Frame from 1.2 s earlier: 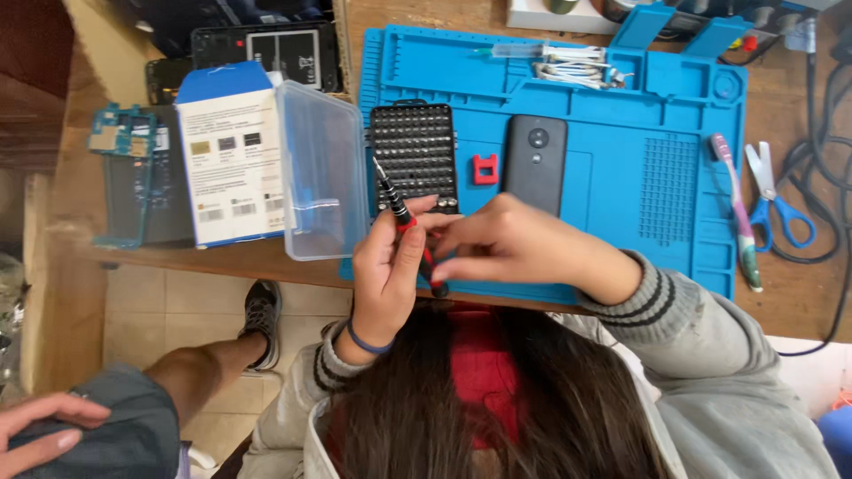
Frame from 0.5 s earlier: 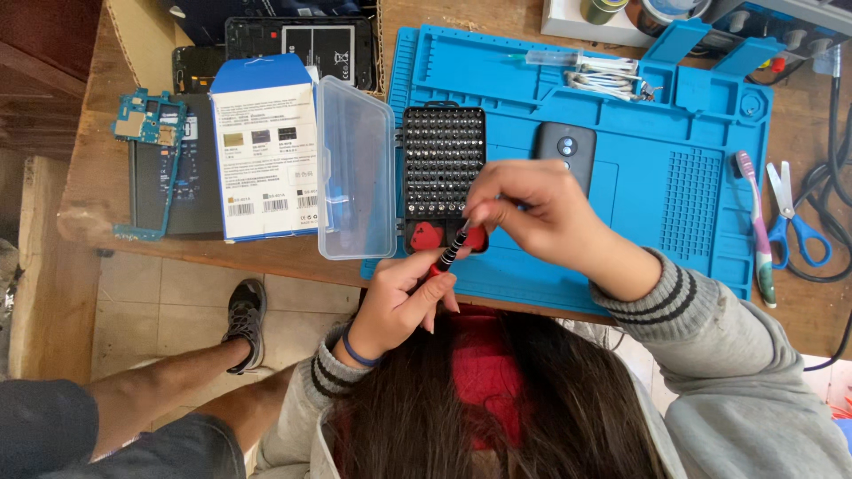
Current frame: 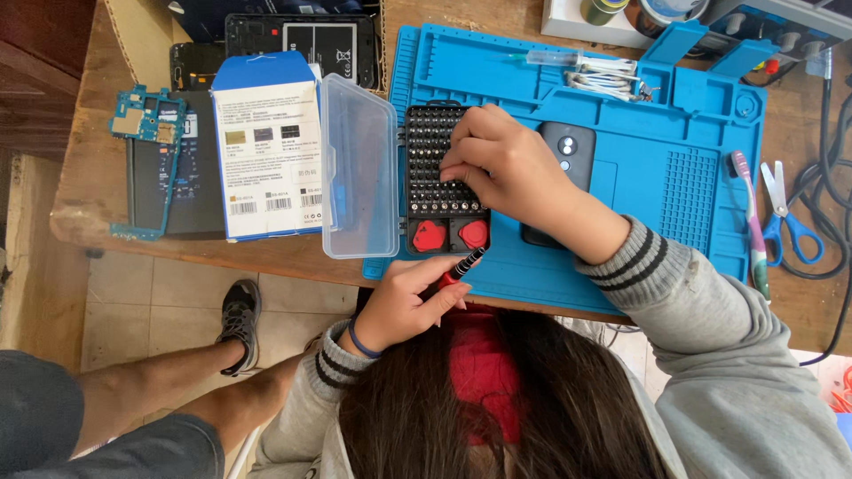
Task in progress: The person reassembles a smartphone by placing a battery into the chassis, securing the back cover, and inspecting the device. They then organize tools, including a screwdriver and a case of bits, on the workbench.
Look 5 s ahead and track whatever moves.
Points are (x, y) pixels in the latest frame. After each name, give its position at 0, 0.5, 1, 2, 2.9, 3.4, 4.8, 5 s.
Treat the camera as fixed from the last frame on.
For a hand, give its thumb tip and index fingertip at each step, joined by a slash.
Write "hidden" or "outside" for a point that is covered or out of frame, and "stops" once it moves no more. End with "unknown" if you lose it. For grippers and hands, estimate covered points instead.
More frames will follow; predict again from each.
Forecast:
red and black screwdriver: (450, 277) (442, 273) (579, 188) (633, 181) (515, 262) (594, 225) (544, 223) (545, 222)
black tool case with clear lids: (437, 180) (437, 180) (437, 180) (453, 163) (412, 170) (479, 178) (446, 197) (449, 195)
left hand: (463, 284)/(473, 261) (459, 284)/(472, 266) (363, 288)/(325, 243) (546, 232)/(525, 156) (434, 223)/(405, 128) (433, 191)/(429, 143) (426, 207)/(402, 162) (427, 206)/(400, 157)
right hand: (438, 167)/(453, 169) (467, 207)/(449, 207) (618, 107)/(592, 130) (670, 98)/(618, 117) (450, 202)/(436, 159) (506, 209)/(532, 107) (478, 190)/(503, 198) (478, 188)/(507, 199)

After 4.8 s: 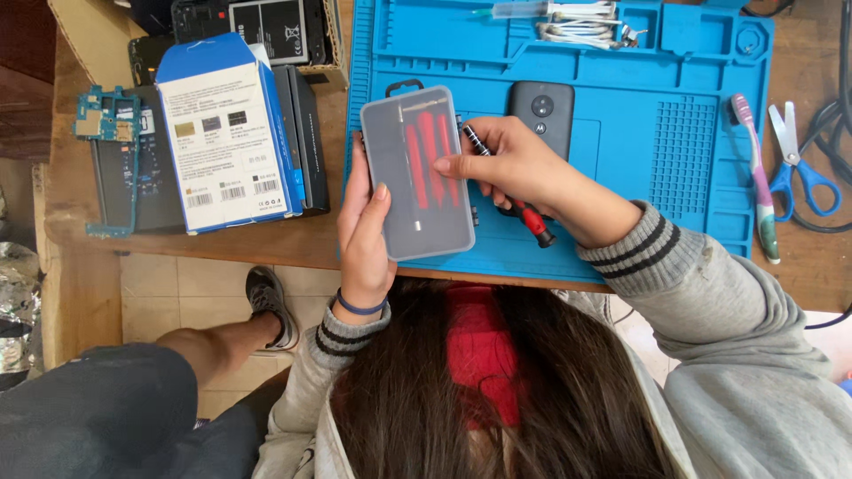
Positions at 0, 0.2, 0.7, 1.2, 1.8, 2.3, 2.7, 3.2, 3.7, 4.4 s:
red and black screwdriver: (511, 193) (512, 191) (487, 186) (393, 182) (392, 165) (391, 158) (390, 176) stops
small red magnetizer block: (488, 142) (488, 142) (488, 142) (488, 142) (488, 142) (484, 142) (473, 188) (438, 219) (451, 227) (451, 227)
left hand: (385, 185)/(360, 140) (386, 184)/(355, 135) (344, 230)/(283, 226) (408, 242)/(388, 229) (437, 245)/(405, 205) (402, 225)/(393, 158) (425, 255)/(368, 173) (319, 237)/(276, 197) (360, 256)/(325, 207) (421, 241)/(364, 162)
right hand: (437, 163)/(467, 169) (437, 161)/(470, 170) (442, 100)/(440, 149) (372, 116)/(367, 116) (449, 86)/(458, 55) (492, 169)/(474, 117) (485, 211)/(471, 162) (495, 219)/(447, 239) (475, 219)/(458, 217) (490, 222)/(471, 151)

